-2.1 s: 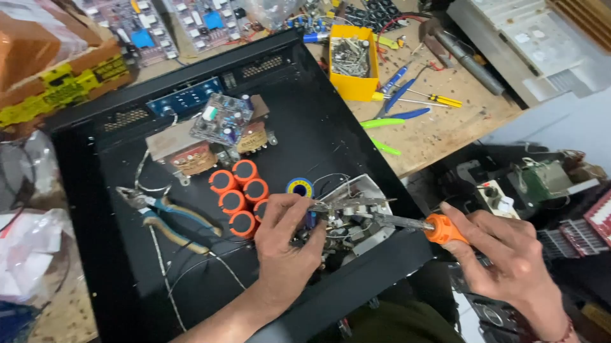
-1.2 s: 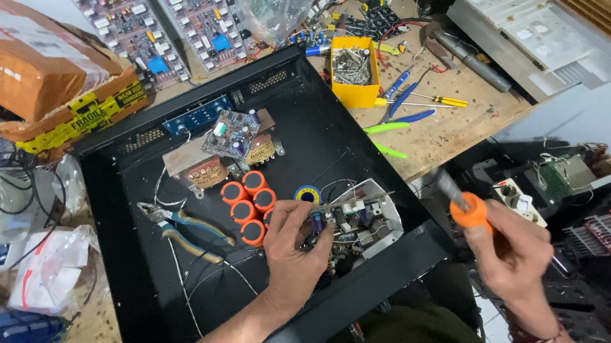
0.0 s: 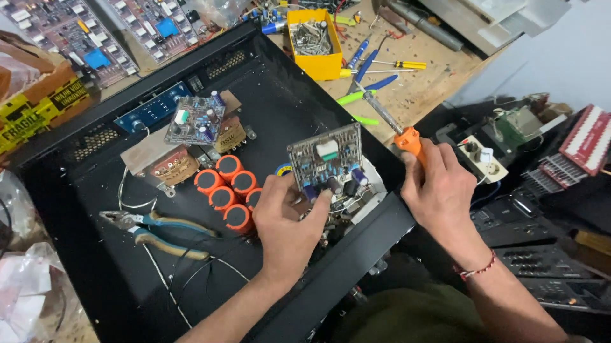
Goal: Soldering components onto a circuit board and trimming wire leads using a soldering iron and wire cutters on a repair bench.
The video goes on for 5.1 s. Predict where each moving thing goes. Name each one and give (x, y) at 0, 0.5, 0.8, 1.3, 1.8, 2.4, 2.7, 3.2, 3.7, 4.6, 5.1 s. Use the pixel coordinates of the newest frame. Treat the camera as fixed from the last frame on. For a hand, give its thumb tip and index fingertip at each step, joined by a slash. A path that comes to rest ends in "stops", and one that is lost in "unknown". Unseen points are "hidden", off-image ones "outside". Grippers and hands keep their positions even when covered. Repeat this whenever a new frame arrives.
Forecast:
orange-handled soldering iron: (407, 139) (409, 136) (401, 134) (421, 77) (406, 76) (373, 92) (363, 97) (354, 90) (334, 84) (359, 98) (362, 95)
small blue-backed circuit board: (327, 160) (347, 168) (366, 172) (365, 187) (347, 155) (326, 148) (329, 149) (326, 148) (319, 151) (325, 145) (323, 141)
left hand: (327, 195)/(309, 176) (337, 202)/(327, 181) (352, 202)/(347, 179) (347, 213)/(343, 184) (329, 183)/(322, 158) (313, 173)/(293, 150) (314, 175)/(296, 150) (318, 172)/(303, 149) (319, 172)/(306, 151) (317, 171)/(305, 149) (312, 167)/(296, 145)
right hand: (410, 154)/(420, 142) (412, 153)/(420, 157) (423, 162)/(421, 170) (428, 95)/(441, 116) (403, 109)/(418, 116) (374, 135)/(370, 131) (363, 139)/(365, 133) (353, 131)/(366, 126) (334, 135)/(348, 108) (360, 129)/(364, 136) (361, 128)/(368, 141)

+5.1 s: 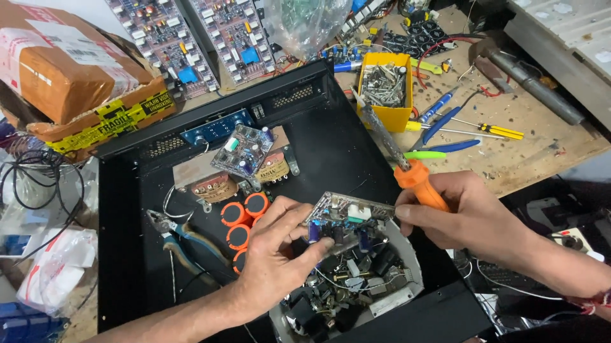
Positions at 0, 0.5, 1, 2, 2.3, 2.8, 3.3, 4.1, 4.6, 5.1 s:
orange-handled soldering iron: (410, 172) (439, 179) (424, 202) (415, 208) (408, 215) (405, 215) (418, 207) (532, 130) hidden hidden
small blue-backed circuit board: (350, 213) (359, 229) (363, 238) (365, 239) (366, 241) (360, 243) (372, 242) (414, 199) (401, 213) (371, 175)
left hand: (329, 240)/(318, 210) (326, 244)/(328, 221) (318, 241)/(336, 237) (322, 249)/(340, 240) (327, 250)/(339, 239) (329, 248)/(339, 239) (345, 253)/(343, 233) (401, 246)/(387, 178) (355, 228)/(367, 189) (366, 233)/(338, 149)
right hand: (399, 209)/(404, 227) (411, 220)/(407, 225) (413, 242)/(409, 228) (412, 247)/(413, 237) (412, 253)/(415, 246) (419, 253)/(422, 250) (409, 250)/(407, 234) (478, 178)/(467, 176) unknown

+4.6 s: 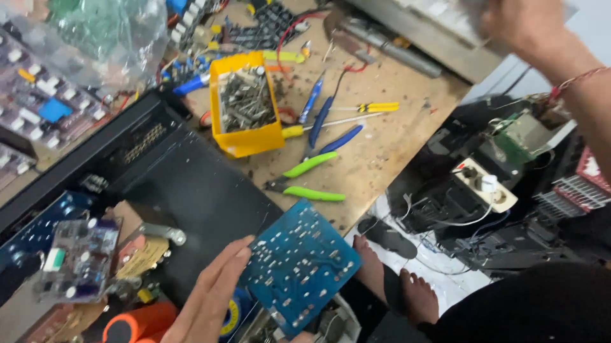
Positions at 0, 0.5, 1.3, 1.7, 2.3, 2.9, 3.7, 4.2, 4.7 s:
small blue-backed circuit board: (298, 267) (241, 247) (187, 319) (172, 297) outside outside (164, 329) outside outside
green-handled wire cutters: (305, 179) (305, 179) (333, 134) (345, 269) outside outside (324, 332) outside (358, 286)
left hand: (247, 322)/(252, 252) (260, 325)/(183, 235) outside outside/(78, 314) outside outside outside outside outside

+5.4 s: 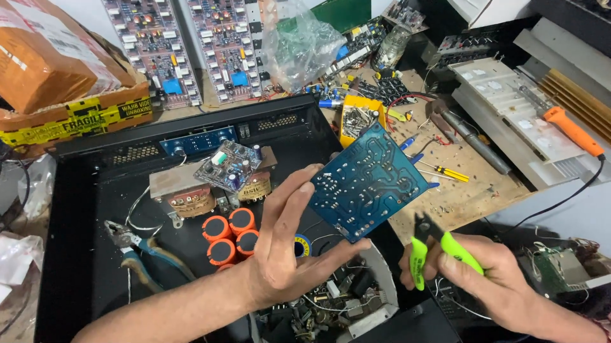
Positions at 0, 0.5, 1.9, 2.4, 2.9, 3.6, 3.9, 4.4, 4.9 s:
small blue-backed circuit board: (367, 182) (366, 186) (379, 211) (398, 216) (425, 245) (413, 261) (400, 232) (392, 217) (387, 216)
green-handled wire cutters: (436, 250) (419, 264) (482, 227) (483, 186) (525, 214) (523, 227) (509, 246) (474, 261) (461, 257)
left hand: (359, 246)/(306, 189) (354, 253)/(310, 200) (369, 271)/(319, 210) (373, 266)/(358, 229) (388, 284)/(405, 185) (395, 303)/(414, 222) (391, 274)/(383, 199) (394, 270)/(374, 192) (395, 265)/(380, 201)
right hand: (439, 262)/(428, 280) (413, 273)/(397, 278) (430, 248)/(451, 258) (442, 213)/(467, 225) (468, 251)/(510, 268) (468, 264)/(495, 271) (495, 265)/(484, 271) (475, 272)/(439, 269) (470, 266)/(437, 285)

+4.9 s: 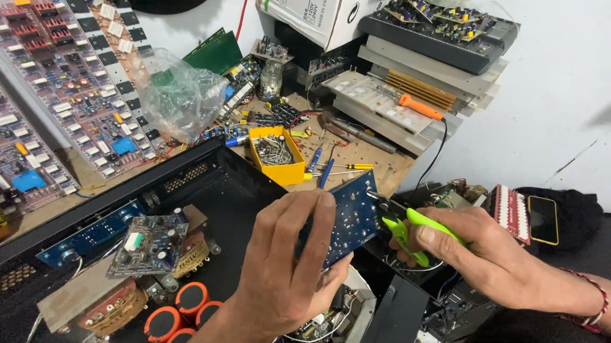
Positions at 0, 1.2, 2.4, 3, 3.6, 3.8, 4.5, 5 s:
small blue-backed circuit board: (340, 219) (342, 215) (345, 218) (347, 220) (357, 229) (359, 232) (351, 225) (347, 223)
green-handled wire cutters: (409, 225) (410, 239) (423, 208) (428, 215) (431, 227) (433, 230) (431, 224) (421, 230)
left hand: (362, 259)/(332, 208) (355, 255)/(326, 200) (349, 259)/(323, 184) (349, 263)/(326, 190) (354, 272)/(331, 190) (359, 276)/(334, 189) (352, 266)/(333, 196) (351, 261)/(337, 201)
right hand: (419, 228)/(401, 258) (416, 242)/(408, 263) (424, 220)/(405, 222) (426, 229)/(421, 226) (431, 245)/(429, 233) (432, 248)/(433, 236) (435, 235)/(419, 254) (429, 227)/(440, 273)

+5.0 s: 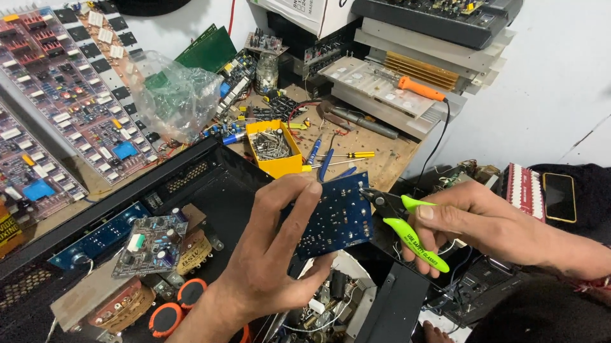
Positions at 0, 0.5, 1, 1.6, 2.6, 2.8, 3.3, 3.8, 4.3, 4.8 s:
orange-handled soldering iron: (405, 83) (405, 83) (405, 83) (405, 83) (405, 83) (405, 83) (416, 74) (431, 141) (411, 161) (410, 160)
small blue-backed circuit board: (331, 215) (330, 218) (327, 218) (338, 211) (327, 218) (327, 219) (322, 210) (307, 202) stops
green-handled wire cutters: (405, 219) (413, 218) (405, 220) (408, 215) (354, 184) (361, 186) stops
left hand: (340, 253)/(315, 195) (332, 258)/(311, 190) (323, 252)/(319, 191) (323, 243)/(330, 206) (329, 255)/(318, 181) (329, 254)/(321, 182) (326, 246)/(318, 174) (314, 240)/(298, 168) stops
right hand: (416, 215)/(430, 260) (420, 223)/(415, 254) (416, 218)/(431, 257) (408, 217)/(419, 255) (347, 195)/(359, 192) (409, 113)/(408, 109) (433, 101)/(437, 84) (460, 154)/(456, 133) (445, 169)/(444, 145) (443, 169)/(443, 147)

